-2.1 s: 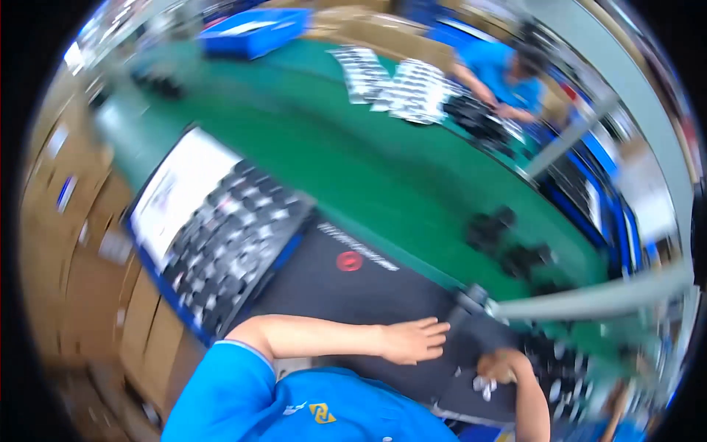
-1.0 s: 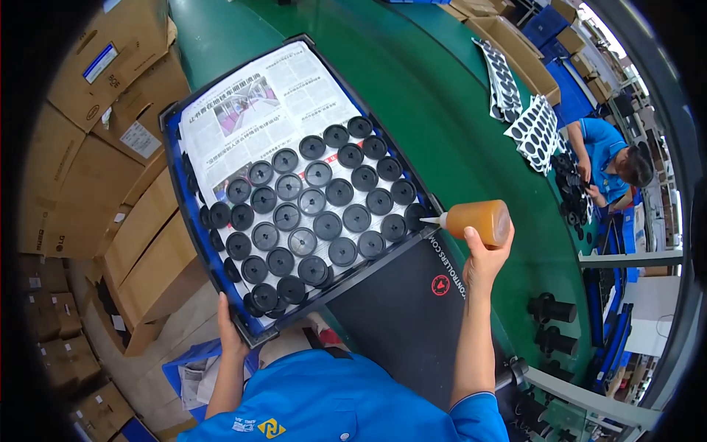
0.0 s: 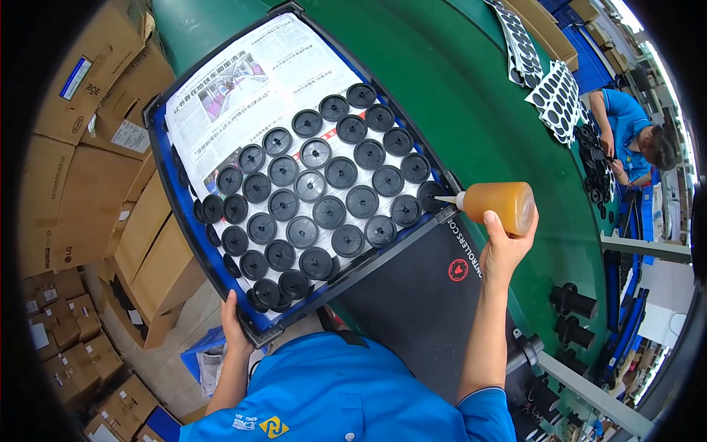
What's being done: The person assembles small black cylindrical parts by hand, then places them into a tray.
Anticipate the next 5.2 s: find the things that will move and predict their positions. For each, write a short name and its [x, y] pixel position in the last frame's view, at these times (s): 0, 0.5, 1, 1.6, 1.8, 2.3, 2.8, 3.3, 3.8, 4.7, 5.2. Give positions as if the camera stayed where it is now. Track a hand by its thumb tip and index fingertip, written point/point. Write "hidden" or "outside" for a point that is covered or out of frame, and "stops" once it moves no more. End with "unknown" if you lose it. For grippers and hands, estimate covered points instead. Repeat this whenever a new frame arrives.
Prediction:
amber glue squeeze bottle with white nozzle: [496, 206] hidden hidden [521, 197] [547, 188] [488, 182] [483, 180] [485, 183] [482, 183] [518, 199] [479, 220]

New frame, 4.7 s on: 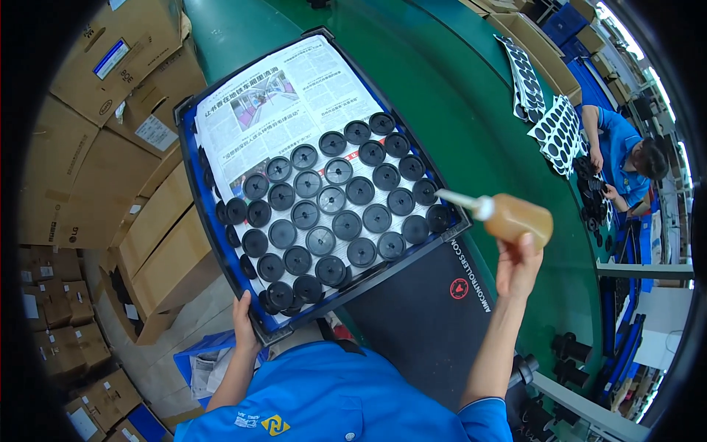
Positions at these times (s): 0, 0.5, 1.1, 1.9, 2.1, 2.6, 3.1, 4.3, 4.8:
amber glue squeeze bottle with white nozzle: [515, 220] [480, 239] [478, 238] [508, 222] [502, 231] [460, 251] hidden [438, 251] [434, 252]
right hand: [522, 235]/[529, 213] [473, 254]/[510, 223] [468, 253]/[507, 223] [516, 239]/[510, 217] [510, 249]/[515, 223] [451, 269]/[490, 230] unknown

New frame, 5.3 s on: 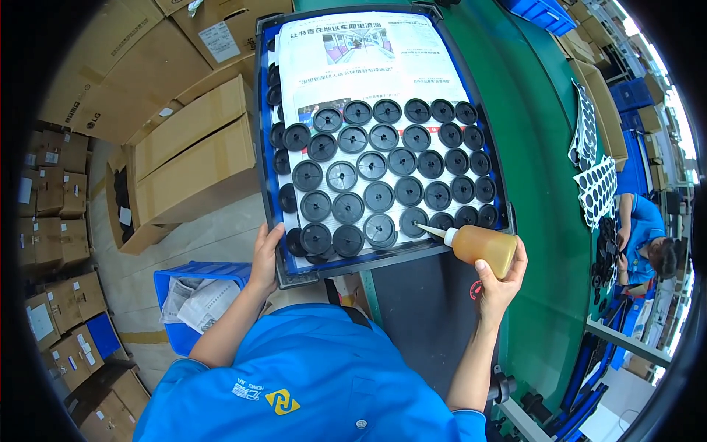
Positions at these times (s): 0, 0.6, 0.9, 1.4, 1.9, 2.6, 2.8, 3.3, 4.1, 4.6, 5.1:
amber glue squeeze bottle with white nozzle: [482, 249] [459, 246] [457, 245] [457, 242] [455, 245] [476, 237] [436, 243] [425, 245] [434, 243] [394, 236] [390, 234]
right hand: [476, 262]/[511, 240] [454, 263]/[491, 231] [451, 263]/[489, 230] [450, 258]/[490, 228] [448, 262]/[488, 230] [483, 258]/[483, 227] [432, 263]/[469, 221] [416, 265]/[458, 221] [437, 263]/[453, 226] [390, 255]/[427, 209] [384, 254]/[421, 207]

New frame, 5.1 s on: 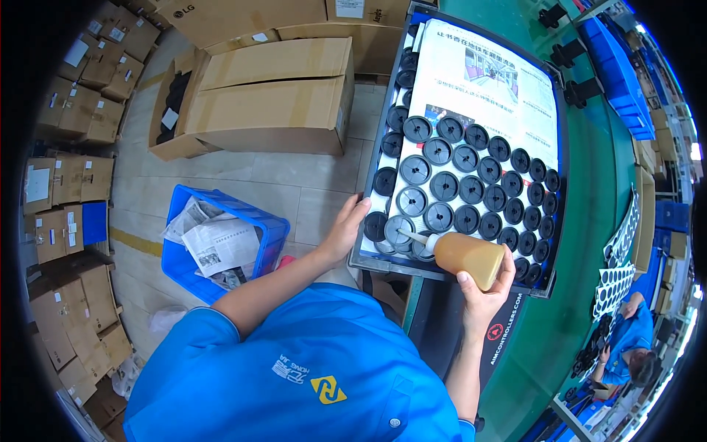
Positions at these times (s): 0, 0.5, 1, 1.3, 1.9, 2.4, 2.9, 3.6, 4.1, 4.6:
amber glue squeeze bottle with white nozzle: [467, 257] [470, 261] [485, 236] [482, 236] [481, 232] [495, 224] [483, 204] [484, 202] [510, 218] [507, 227]
right hand: [458, 273]/[500, 247] [466, 275]/[501, 251] [480, 249]/[511, 233] [472, 250]/[512, 232] [471, 245]/[510, 228] [496, 241]/[508, 223] [473, 217]/[515, 202] [474, 215]/[515, 201] [513, 232]/[522, 218] [498, 236]/[537, 225]

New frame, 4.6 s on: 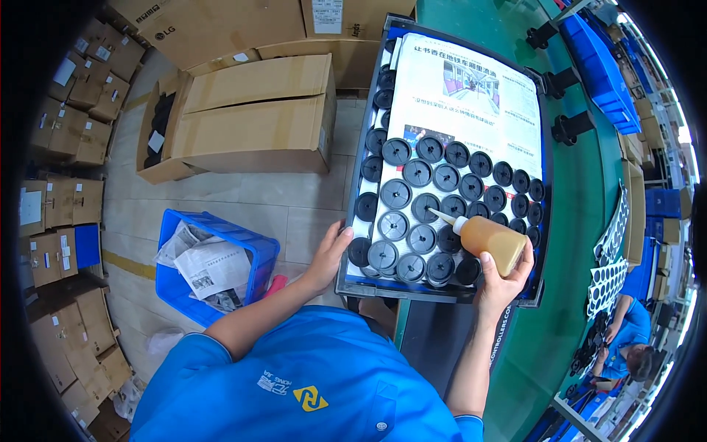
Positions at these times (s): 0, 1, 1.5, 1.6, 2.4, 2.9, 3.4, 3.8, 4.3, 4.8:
amber glue squeeze bottle with white nozzle: [490, 243] [495, 249] [489, 270] [488, 269] [488, 271] [509, 276] [504, 275] [505, 277] [516, 254] [508, 249]
right hand: [481, 253]/[521, 239] [493, 262]/[515, 246] [481, 282]/[518, 262] [479, 283]/[516, 261] [479, 284]/[515, 265] [504, 288]/[533, 274] [495, 286]/[530, 273] [498, 287]/[531, 275] [516, 266]/[533, 255] [501, 256]/[534, 248]

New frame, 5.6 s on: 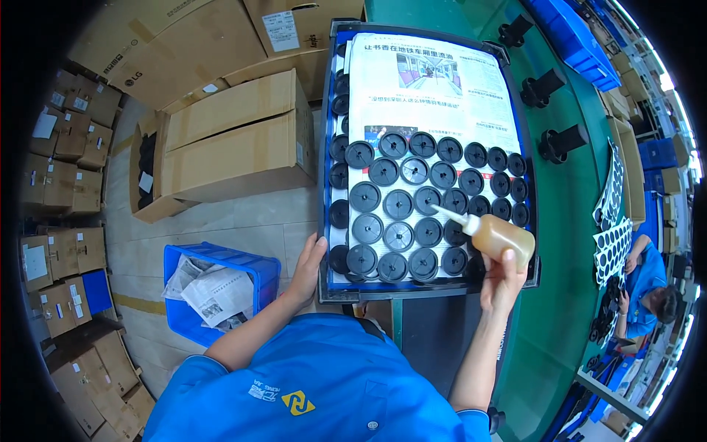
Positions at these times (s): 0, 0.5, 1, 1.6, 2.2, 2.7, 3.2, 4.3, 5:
amber glue squeeze bottle with white nozzle: [500, 240] [511, 238] [510, 236] [526, 262] [510, 267] [511, 267] [530, 278] [525, 280] [539, 260]
right hand: [503, 251]/[513, 235] [507, 245]/[536, 238] [504, 242]/[534, 236] [524, 275]/[535, 261] [506, 276]/[534, 265] [506, 274]/[534, 265] [533, 292]/[534, 277] [518, 287]/[546, 283] [538, 268]/[552, 263]

